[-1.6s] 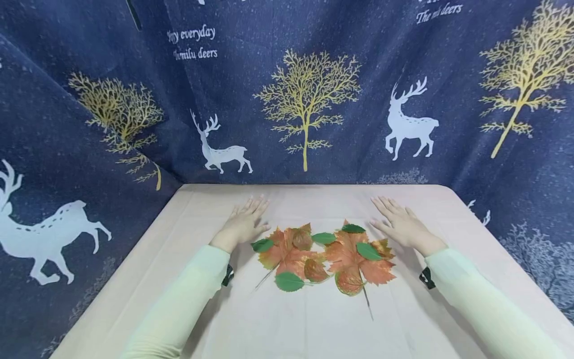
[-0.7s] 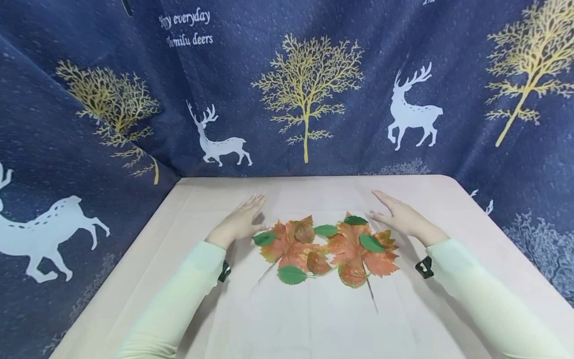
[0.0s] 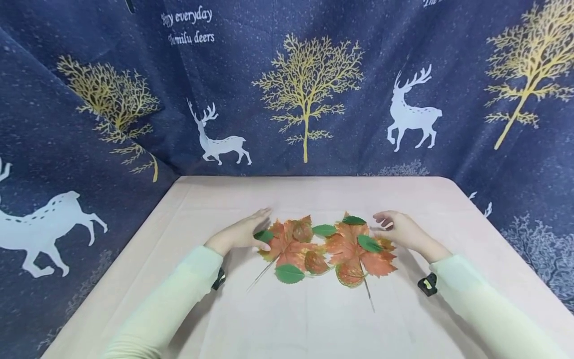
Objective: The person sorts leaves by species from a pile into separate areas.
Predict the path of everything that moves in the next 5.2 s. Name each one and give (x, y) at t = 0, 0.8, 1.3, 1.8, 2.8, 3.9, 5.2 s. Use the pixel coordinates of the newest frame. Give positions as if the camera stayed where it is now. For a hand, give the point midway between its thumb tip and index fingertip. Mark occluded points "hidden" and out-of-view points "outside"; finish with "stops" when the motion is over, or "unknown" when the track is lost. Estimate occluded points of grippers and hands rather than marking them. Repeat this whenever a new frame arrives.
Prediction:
small green leaf: (370, 243) (367, 241) (368, 243) (369, 243) (380, 225) (411, 199) (413, 205)
left hand: (269, 229) (271, 241) unknown
right hand: (372, 226) (369, 241) (370, 244) (372, 241) (383, 221) (417, 198) (425, 203)

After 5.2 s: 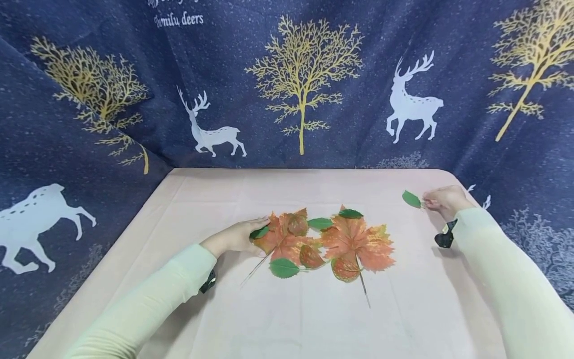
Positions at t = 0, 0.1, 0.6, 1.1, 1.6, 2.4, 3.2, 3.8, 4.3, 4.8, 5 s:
right hand: (424, 197) (423, 197) (422, 190) (418, 186) (402, 183) (370, 188) (358, 198) (351, 211) stops

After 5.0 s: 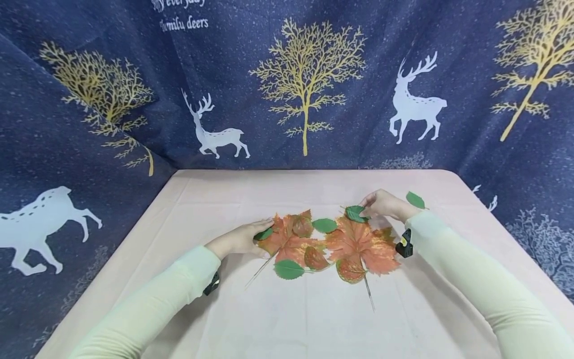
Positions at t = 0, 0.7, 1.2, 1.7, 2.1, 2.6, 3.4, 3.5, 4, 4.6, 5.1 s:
small dark green leaf: (356, 213) (363, 207) (367, 198) (372, 192) (376, 190) (387, 185) (402, 189) (402, 190) (404, 199) stops
right hand: (359, 213) (365, 206) (371, 198) (376, 192) (381, 189) (390, 185) (407, 190) (408, 192) (409, 197) (414, 201) (413, 192)

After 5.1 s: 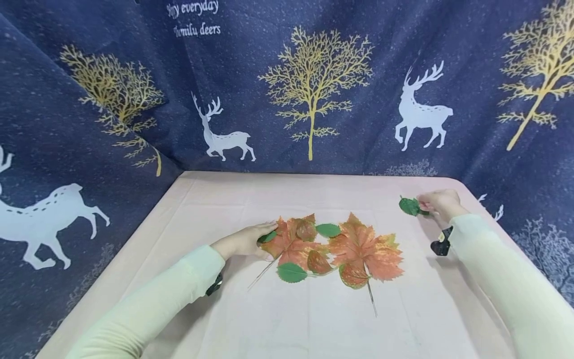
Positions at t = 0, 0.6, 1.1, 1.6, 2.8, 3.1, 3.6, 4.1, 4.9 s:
right hand: (418, 199) (410, 196) (398, 192) (384, 193) (345, 208) (337, 215) (334, 226) stops

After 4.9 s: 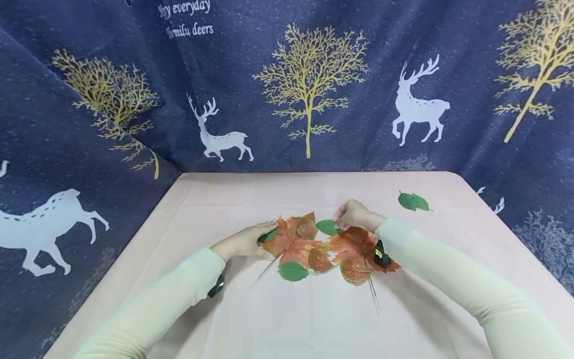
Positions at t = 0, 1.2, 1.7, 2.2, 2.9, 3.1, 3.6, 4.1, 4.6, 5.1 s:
small green leaf: (327, 227) (334, 205) (345, 193) (364, 187) (381, 189) (386, 191) (390, 198) (394, 201) stops
right hand: (335, 226) (343, 204) (354, 193) (372, 187) (388, 191) (392, 192) (397, 199) (406, 201) (408, 199) (401, 196)

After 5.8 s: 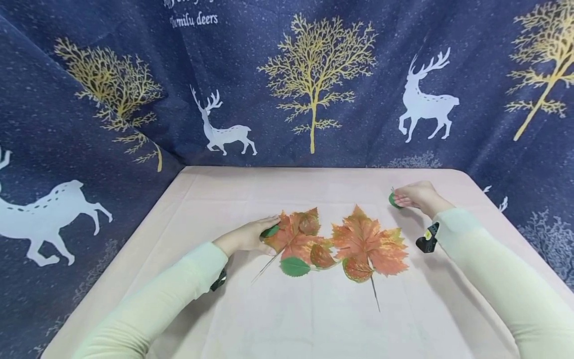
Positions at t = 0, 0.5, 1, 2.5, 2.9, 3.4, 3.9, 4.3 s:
right hand: (391, 193) (386, 193) (374, 194) (334, 212) (322, 223) (309, 240) (303, 256) (301, 266)

